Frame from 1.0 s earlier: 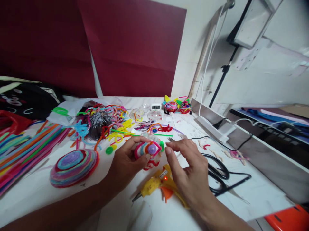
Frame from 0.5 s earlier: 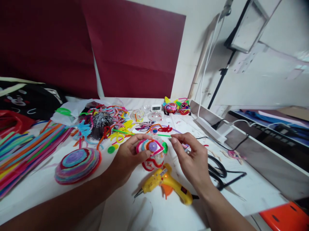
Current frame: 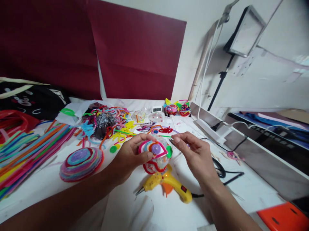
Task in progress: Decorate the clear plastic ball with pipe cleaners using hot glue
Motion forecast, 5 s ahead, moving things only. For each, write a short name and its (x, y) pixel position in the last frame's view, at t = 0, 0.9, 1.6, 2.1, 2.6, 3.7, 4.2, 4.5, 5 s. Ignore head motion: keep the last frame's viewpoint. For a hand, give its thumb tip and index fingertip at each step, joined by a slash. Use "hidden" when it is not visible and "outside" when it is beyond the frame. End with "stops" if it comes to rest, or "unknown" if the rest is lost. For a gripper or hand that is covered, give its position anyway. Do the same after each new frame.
clear plastic ball with pipe cleaner face: (156, 154) (157, 161) (159, 160) (158, 164) (145, 144) (143, 140) (155, 141) (153, 140) (149, 137)
left hand: (155, 154)/(153, 142) (159, 163)/(158, 148) (160, 165)/(162, 151) (159, 174)/(166, 158) (139, 144)/(140, 129) unknown
right hand: (174, 138)/(172, 141) (164, 145)/(162, 135) (168, 124)/(166, 115) (166, 134)/(165, 122) (177, 128)/(174, 122) (162, 155)/(158, 149) (171, 153)/(160, 147) (170, 150)/(161, 148) (170, 144)/(162, 138)

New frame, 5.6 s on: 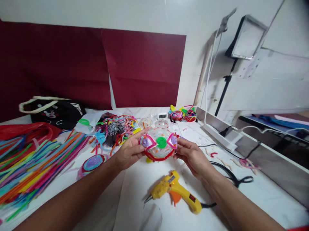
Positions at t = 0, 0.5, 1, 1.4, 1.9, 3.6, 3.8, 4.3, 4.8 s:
clear plastic ball with pipe cleaner face: (159, 144) (160, 144) (161, 145) (160, 146) (160, 145) (149, 134) (153, 136) (154, 143) (155, 143)
left hand: (145, 147)/(149, 126) (148, 149)/(151, 128) (149, 150)/(152, 129) (148, 150)/(152, 130) (148, 148)/(152, 129) (150, 146)/(141, 120) (151, 150)/(147, 123) (152, 154)/(152, 126) (149, 155)/(157, 130)

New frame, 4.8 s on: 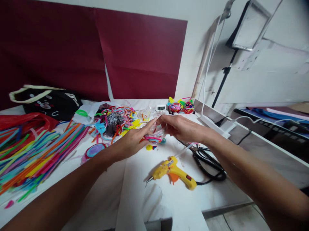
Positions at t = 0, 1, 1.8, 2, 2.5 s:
clear plastic ball with pipe cleaner face: (155, 131) (157, 129) (149, 135) (150, 136) (152, 140)
yellow hot glue gun: (170, 166) (171, 166) (190, 146) (200, 146) (197, 156)
left hand: (150, 141)/(157, 118) (150, 136)/(152, 130) (141, 146)/(146, 140) (141, 148)/(147, 142) (145, 151)/(150, 146)
right hand: (170, 130)/(158, 127) (180, 179)/(182, 174) (195, 164)/(195, 160) (192, 160)/(193, 154) (195, 170)/(190, 160)

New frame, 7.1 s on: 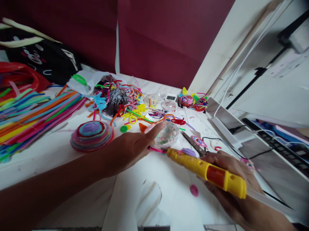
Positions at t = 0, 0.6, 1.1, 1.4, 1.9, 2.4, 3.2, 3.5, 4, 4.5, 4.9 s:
clear plastic ball with pipe cleaner face: (164, 136) (165, 136) (164, 137) (162, 137) (159, 134) (160, 137) (160, 145) (161, 145) (160, 142) (155, 137) (156, 128)
yellow hot glue gun: (208, 171) (215, 170) (222, 166) (221, 159) (185, 171) (180, 171) stops
left hand: (147, 146)/(163, 124) (149, 146)/(163, 119) (153, 148)/(158, 117) (157, 149)/(159, 122) (156, 145)/(154, 126) (158, 149)/(157, 134) (157, 156)/(161, 142) (157, 158)/(159, 142) (159, 146)/(158, 139) (156, 130)/(152, 130) (155, 119)/(153, 121)
right hand: (212, 178)/(200, 170) (217, 182)/(210, 168) (211, 178)/(209, 165) (212, 176)/(209, 176) (184, 188)/(184, 187) (174, 148)/(170, 131) (161, 140)/(161, 138) (160, 140)/(160, 137) (158, 135)/(158, 134) (152, 127)/(154, 126) (152, 117)/(154, 117)

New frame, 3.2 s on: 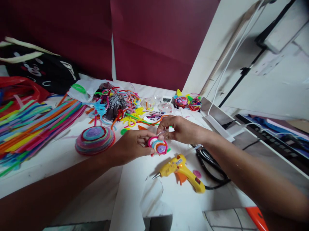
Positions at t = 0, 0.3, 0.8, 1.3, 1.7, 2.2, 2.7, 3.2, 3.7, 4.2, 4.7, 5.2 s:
clear plastic ball with pipe cleaner face: (158, 142) (159, 142) (158, 140) (153, 136) (154, 128) (158, 123) (158, 129) (156, 136) (157, 142) (155, 147) stops
left hand: (156, 153)/(159, 140) (157, 154)/(157, 140) (157, 143)/(157, 137) (153, 129)/(150, 130) (152, 119)/(151, 122) (150, 110)/(151, 112) (140, 118)/(145, 118) (140, 126)/(145, 125) (145, 130)/(142, 130) (141, 135)/(146, 137) (150, 143)/(152, 140) (147, 137)/(147, 142)
right hand: (159, 138)/(158, 137) (158, 138)/(158, 136) (156, 134)/(156, 134) (150, 127)/(151, 126) (150, 119)/(152, 118) (164, 107)/(160, 107) (162, 151)/(166, 111) (159, 154)/(160, 126) (159, 158)/(159, 130) (156, 162)/(157, 133) (158, 163)/(157, 137) (177, 150)/(173, 138)

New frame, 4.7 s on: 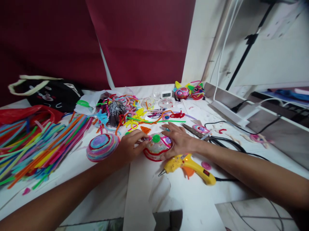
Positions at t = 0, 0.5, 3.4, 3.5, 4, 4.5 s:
yellow hot glue gun: (184, 162) (184, 162) (202, 166) (198, 167) (183, 157) (180, 156)
left hand: (150, 142)/(152, 139) (147, 137)/(148, 141) (150, 146)/(158, 139) stops
right hand: (162, 160)/(159, 135) (176, 146)/(173, 133) (199, 178)/(191, 168) (198, 177)/(189, 166) (186, 166)/(181, 156) (182, 163)/(179, 154)

